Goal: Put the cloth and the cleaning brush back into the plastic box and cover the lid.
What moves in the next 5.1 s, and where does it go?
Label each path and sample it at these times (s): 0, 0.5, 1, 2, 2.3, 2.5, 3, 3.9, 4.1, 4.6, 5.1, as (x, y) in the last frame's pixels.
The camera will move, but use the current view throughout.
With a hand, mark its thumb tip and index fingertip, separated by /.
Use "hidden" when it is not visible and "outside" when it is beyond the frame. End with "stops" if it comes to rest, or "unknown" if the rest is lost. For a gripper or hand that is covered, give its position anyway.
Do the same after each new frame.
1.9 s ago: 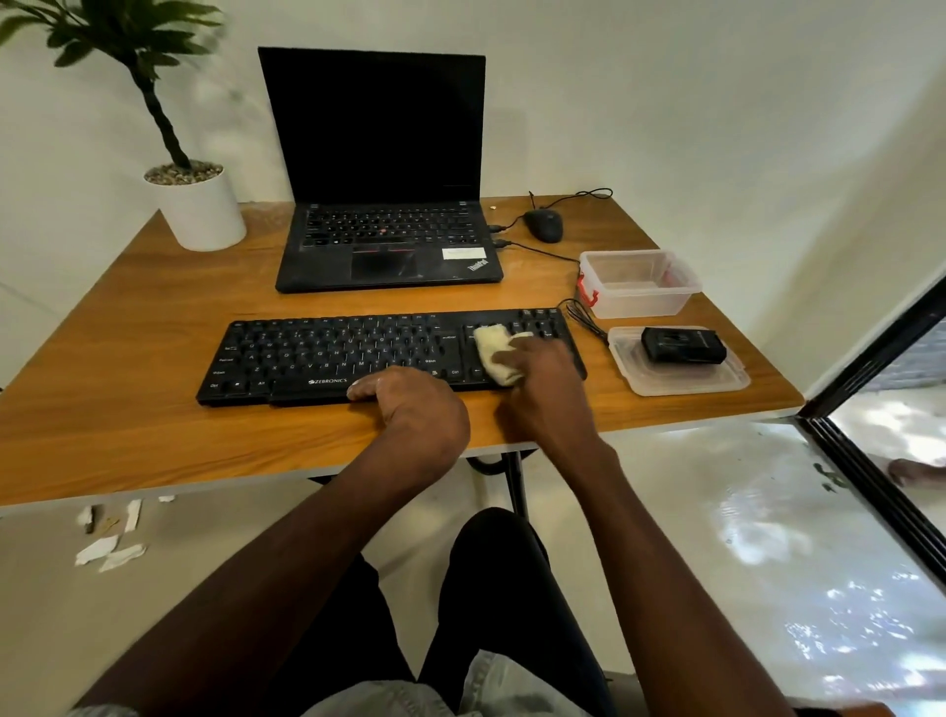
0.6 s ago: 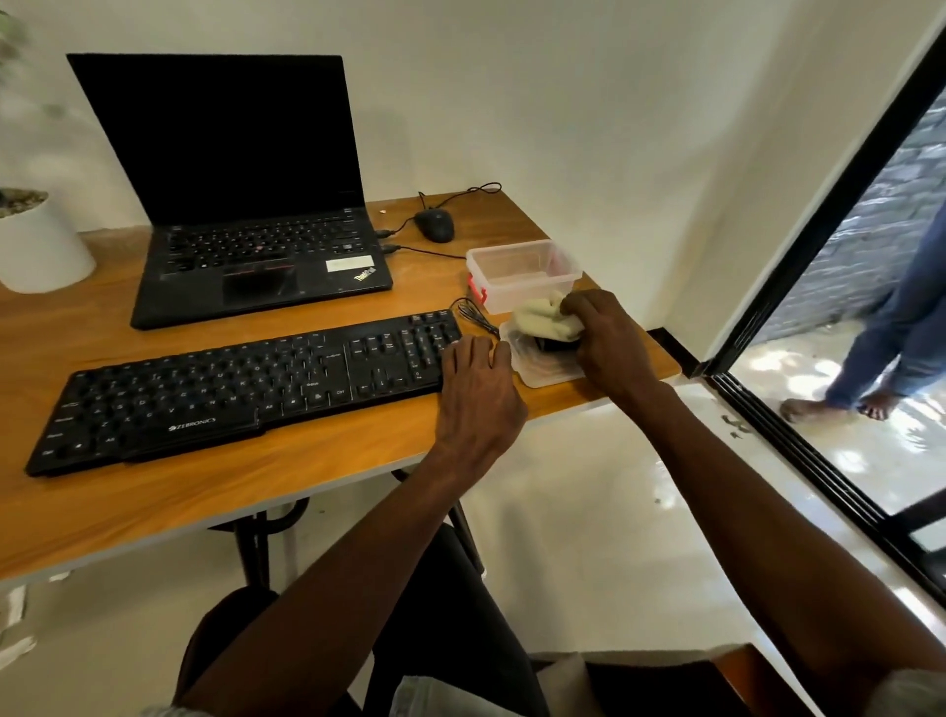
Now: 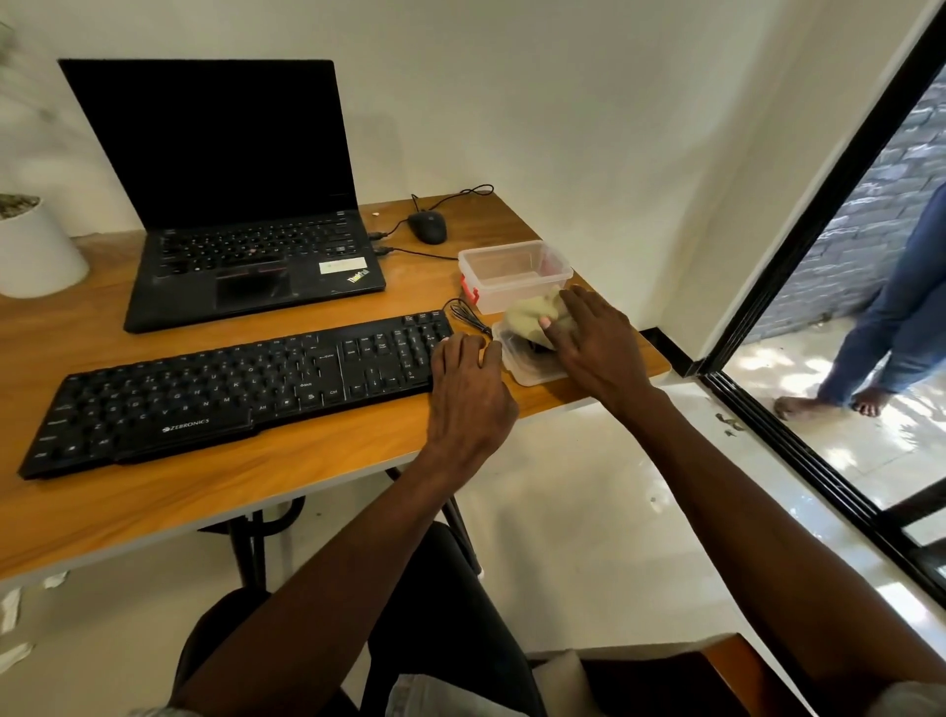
pale yellow-green cloth: (535, 319) (564, 322) (564, 322) (564, 322) (564, 322) (564, 322) (564, 322) (537, 318) (535, 293) (496, 262) (499, 271)
black external keyboard: (251, 389) (251, 389) (269, 380) (262, 342) (266, 334) (265, 335) (254, 343) stops
left hand: (488, 381)/(490, 353) (410, 346)/(413, 318) (146, 391)/(90, 386) (100, 384)/(56, 379) (102, 380)/(68, 371) (102, 381)/(63, 374) (242, 349)/(215, 314) (507, 331)/(507, 304) (487, 319)/(488, 294) (485, 313)/(484, 292) (490, 310)/(488, 292)
right hand: (546, 315)/(562, 297) (462, 296)/(455, 289) (380, 359)/(424, 329) (387, 321)/(417, 304) (394, 318)/(421, 297) (387, 313)/(425, 296) (353, 327)/(352, 306) (562, 341)/(554, 317) (577, 292)/(563, 274) (521, 274)/(516, 263) (514, 271)/(514, 263)

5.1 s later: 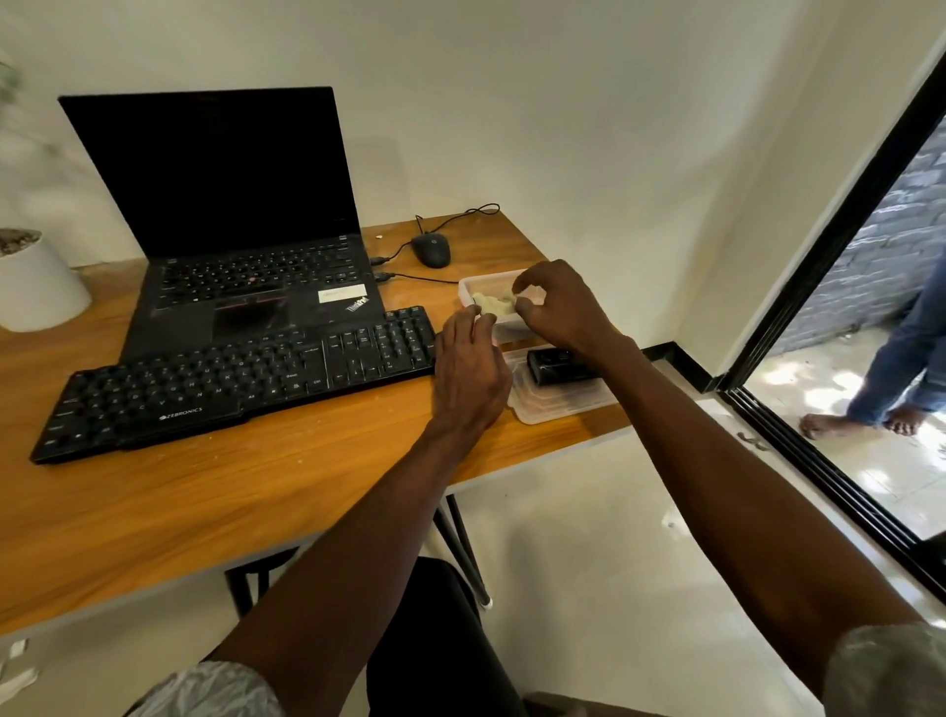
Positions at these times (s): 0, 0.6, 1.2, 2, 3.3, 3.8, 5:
pale yellow-green cloth: (500, 303) (522, 326) stops
black cleaning brush: (563, 365) (557, 362) (499, 300) (509, 303) stops
clear plastic lid: (560, 387) (560, 387) (560, 387) (560, 387) (527, 264) (518, 289) (515, 294)
left hand: (490, 346)/(489, 325) (485, 364)/(484, 331) (480, 354)/(478, 325) (486, 362)/(483, 340) (476, 280)/(464, 260) (476, 297)/(460, 289) (465, 317)/(451, 327)
right hand: (515, 303)/(516, 294) (567, 383)/(555, 340) (515, 315)/(500, 291) (555, 304)/(544, 290) (578, 273)/(589, 266) (572, 286)/(578, 303) (559, 295)/(566, 304)

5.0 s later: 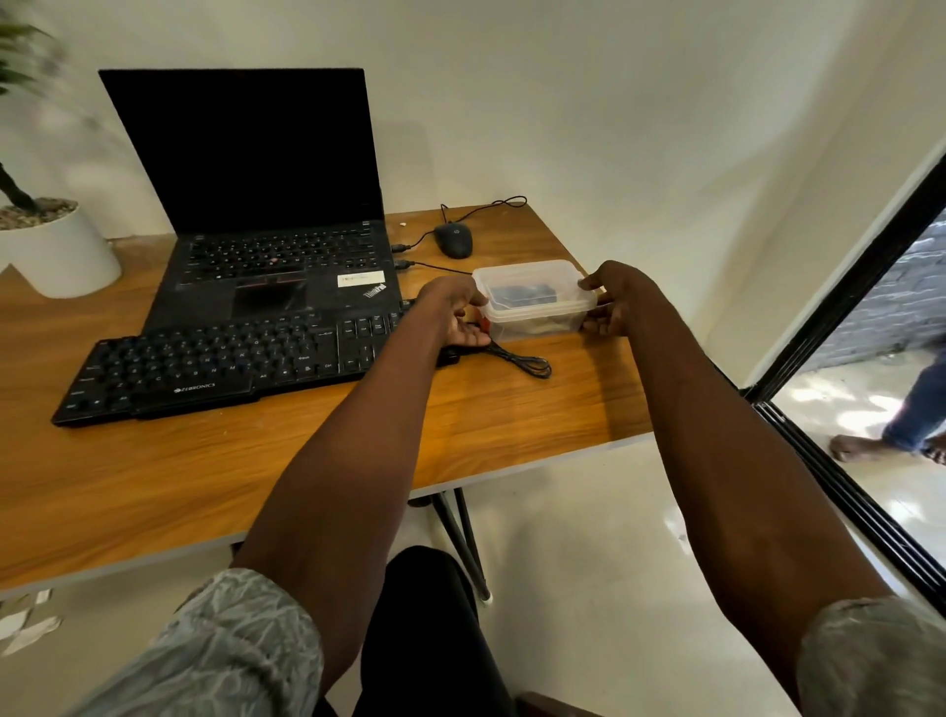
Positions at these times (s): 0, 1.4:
left hand: (481, 308)/(467, 317) (494, 288)/(476, 293)
right hand: (580, 291)/(587, 301) (592, 280)/(598, 282)

